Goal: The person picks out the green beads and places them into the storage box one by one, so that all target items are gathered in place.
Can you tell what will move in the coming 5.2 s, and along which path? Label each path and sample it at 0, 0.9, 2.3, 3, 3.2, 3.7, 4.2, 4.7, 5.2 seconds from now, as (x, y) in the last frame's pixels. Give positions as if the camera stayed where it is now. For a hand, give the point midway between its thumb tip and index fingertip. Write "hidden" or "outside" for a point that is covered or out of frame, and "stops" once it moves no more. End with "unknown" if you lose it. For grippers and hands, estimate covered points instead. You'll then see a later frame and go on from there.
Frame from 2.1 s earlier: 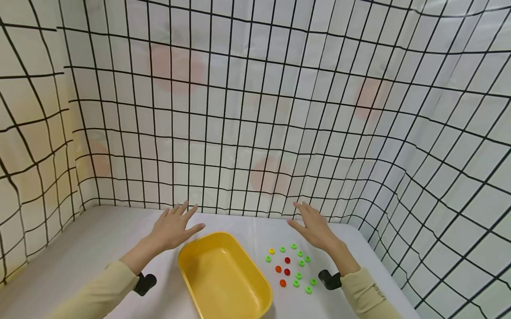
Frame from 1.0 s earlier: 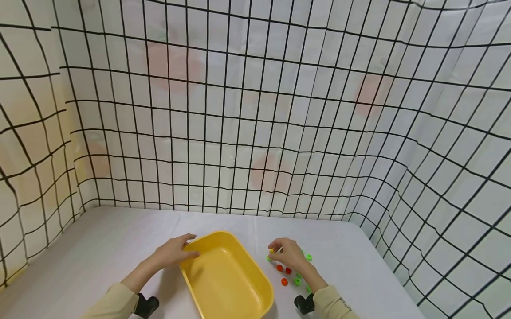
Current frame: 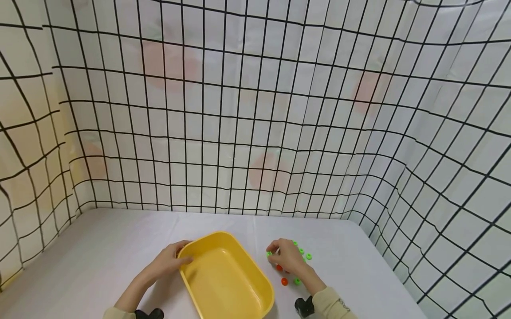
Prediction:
green bead: (270, 254) (212, 244) (209, 263) stops
green bead: (283, 248) (283, 248) (283, 248) (283, 248) (282, 248) (282, 247) (278, 232) (236, 233) (207, 260)
right hand: (272, 254) (216, 244) (219, 243) (279, 234) (282, 242) (284, 247) (278, 233) (238, 235) (210, 262)

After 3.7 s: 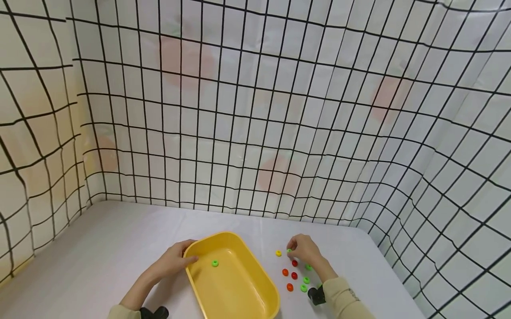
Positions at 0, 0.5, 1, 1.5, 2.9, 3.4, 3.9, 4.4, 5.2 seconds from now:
green bead: (290, 252) (286, 236) (245, 235) (215, 260) (212, 280) stops
green bead: (303, 249) (303, 249) (303, 249) (303, 249) (303, 249) (303, 249) (302, 247) (301, 245) (245, 234)
right hand: (291, 252) (286, 237) (246, 237) (217, 263) (254, 234) (293, 236) (302, 247) (303, 247) (247, 235)

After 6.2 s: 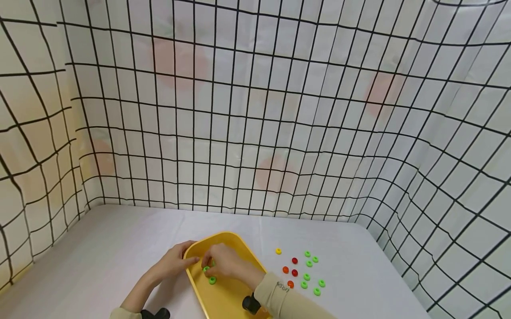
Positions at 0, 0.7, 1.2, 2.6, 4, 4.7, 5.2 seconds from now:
green bead: (307, 253) (307, 253) (307, 253) hidden (237, 239) (215, 266) (219, 269)
right hand: (209, 270) (213, 264) (231, 244) (309, 253) (239, 239) (219, 267) (222, 270)

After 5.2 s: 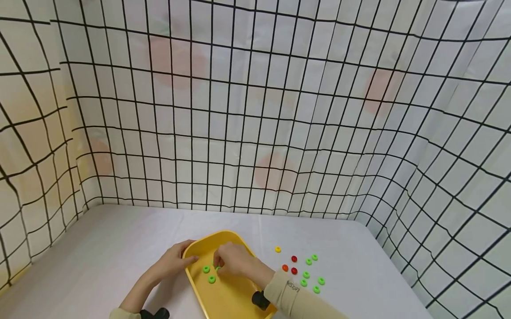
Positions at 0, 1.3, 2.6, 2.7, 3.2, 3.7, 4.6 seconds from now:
green bead: (315, 257) hidden (314, 256) (314, 254) (299, 244) (269, 232) (227, 247)
right hand: (221, 269) (273, 228) (317, 256) (316, 254) (301, 244) (272, 233) (229, 247)

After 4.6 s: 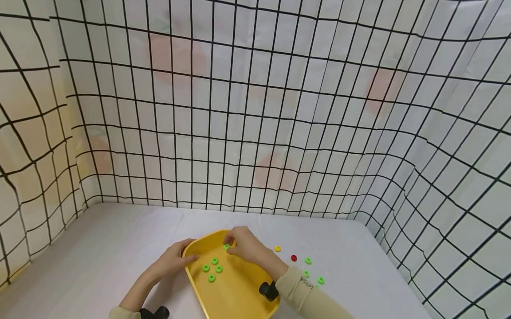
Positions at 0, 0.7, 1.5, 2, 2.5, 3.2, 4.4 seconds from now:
green bead: (227, 246) (226, 260) stops
green bead: (308, 261) (308, 261) (308, 261) (308, 261) (308, 261) (308, 261) (302, 250)
right hand: (229, 247) (229, 260) (228, 247) (253, 232) (287, 236) (308, 255) (303, 250)

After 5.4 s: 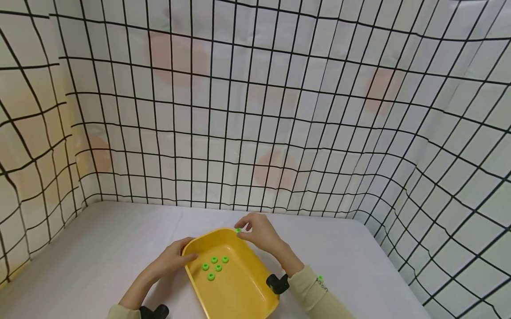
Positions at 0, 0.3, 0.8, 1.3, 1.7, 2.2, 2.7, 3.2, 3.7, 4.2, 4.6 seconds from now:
green bead: (238, 230) (222, 240) (213, 262) (213, 266) stops
green bead: (305, 272) (305, 272) (305, 272) (305, 272) (305, 272) (305, 272) (305, 272) (305, 272) (305, 272) (306, 268) (302, 260)
right hand: (240, 232) (225, 243) (214, 263) (216, 268) (217, 263) (227, 243) (257, 232) (287, 244) (303, 265) (306, 270) (303, 261)

